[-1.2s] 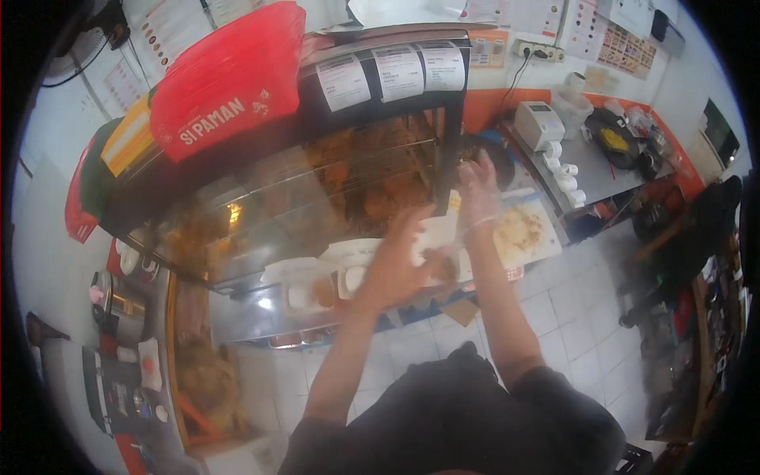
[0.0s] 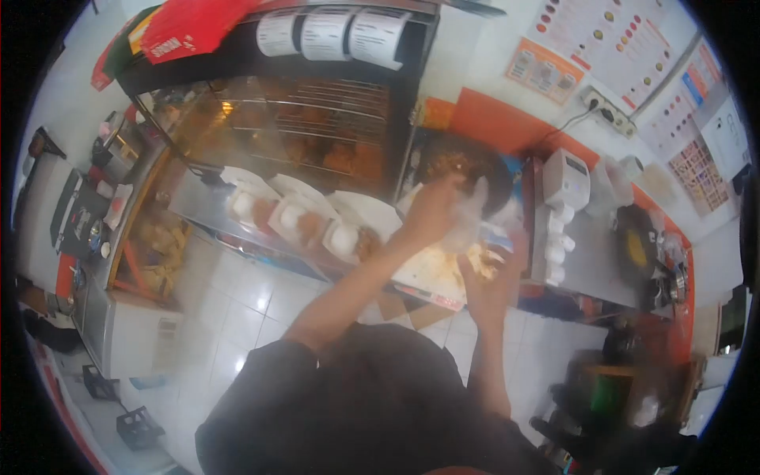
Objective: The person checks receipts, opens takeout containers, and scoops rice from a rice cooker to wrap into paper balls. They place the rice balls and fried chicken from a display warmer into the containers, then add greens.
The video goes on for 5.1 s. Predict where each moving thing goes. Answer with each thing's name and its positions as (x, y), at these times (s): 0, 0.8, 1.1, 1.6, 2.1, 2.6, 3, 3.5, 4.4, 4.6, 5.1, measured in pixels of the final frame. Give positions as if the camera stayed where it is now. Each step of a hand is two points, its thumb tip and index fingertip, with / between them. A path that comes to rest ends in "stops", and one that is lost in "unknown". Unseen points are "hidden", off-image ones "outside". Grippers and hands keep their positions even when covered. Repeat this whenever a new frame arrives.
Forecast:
white takeout box with rice and chicken: (252, 204) (252, 204) (252, 204) (252, 204) (252, 204) (247, 204) (249, 204) (312, 237) (575, 238) (561, 233) (585, 228)
white takeout box with rice and chicken: (299, 222) (299, 222) (299, 222) (299, 222) (299, 222) (294, 217) (301, 219) (409, 274) (607, 262) (593, 253) (605, 231)
white takeout box with rice and sambal chicken: (354, 241) (354, 241) (354, 241) (354, 241) (354, 241) (354, 241) (355, 238) (482, 331) (612, 339) (610, 308) (582, 270)
white paper receipt: (375, 38) (375, 38) (375, 38) (378, 33) (382, 156) (382, 279) hidden hidden hidden hidden (614, 287)
white paper receipt: (324, 34) (324, 34) (324, 34) (324, 34) (301, 123) hidden hidden hidden hidden hidden hidden
crumpled clear plastic bag: (471, 214) (444, 158) (456, 171) stops
left hand: (454, 212)/(461, 180) (272, 139)/(245, 118) (302, 130)/(262, 108) (274, 116)/(247, 91) (270, 146)/(266, 129) (272, 206)/(270, 203) (276, 210)/(272, 206) (364, 256)/(352, 252) (611, 247)/(606, 242) (596, 238)/(592, 237) (615, 238)/(608, 235)
right hand: (466, 260)/(487, 235) (438, 129)/(439, 124) (432, 161)/(434, 156) (363, 50)/(394, 37) (367, 174)/(391, 147) (380, 268)/(384, 269) (377, 266)/(382, 269) (509, 367)/(506, 370) (630, 354)/(625, 361) (635, 319)/(631, 327) (622, 283)/(620, 284)

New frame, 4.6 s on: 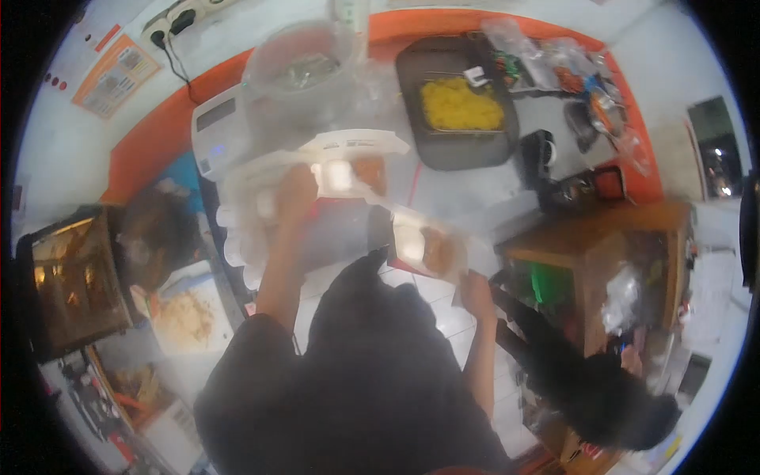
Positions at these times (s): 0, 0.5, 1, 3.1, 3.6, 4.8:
white takeout box with rice and chicken: (268, 199) (278, 177) (282, 188) stops
white takeout box with rice and chicken: (351, 176) (339, 141) stops
white takeout box with rice and sambal chicken: (424, 247) (362, 193) (374, 183) stops
left hand: (310, 177)/(305, 177) (309, 179)/(300, 179) (309, 244)/(307, 225) (316, 64)/(314, 59) (310, 64)/(308, 59) (320, 75)/(325, 73)
right hand: (461, 273)/(462, 283) (415, 209)/(421, 203) (433, 215)/(422, 211) (480, 245)/(480, 242) (484, 263)/(483, 262) (486, 264)/(484, 262)

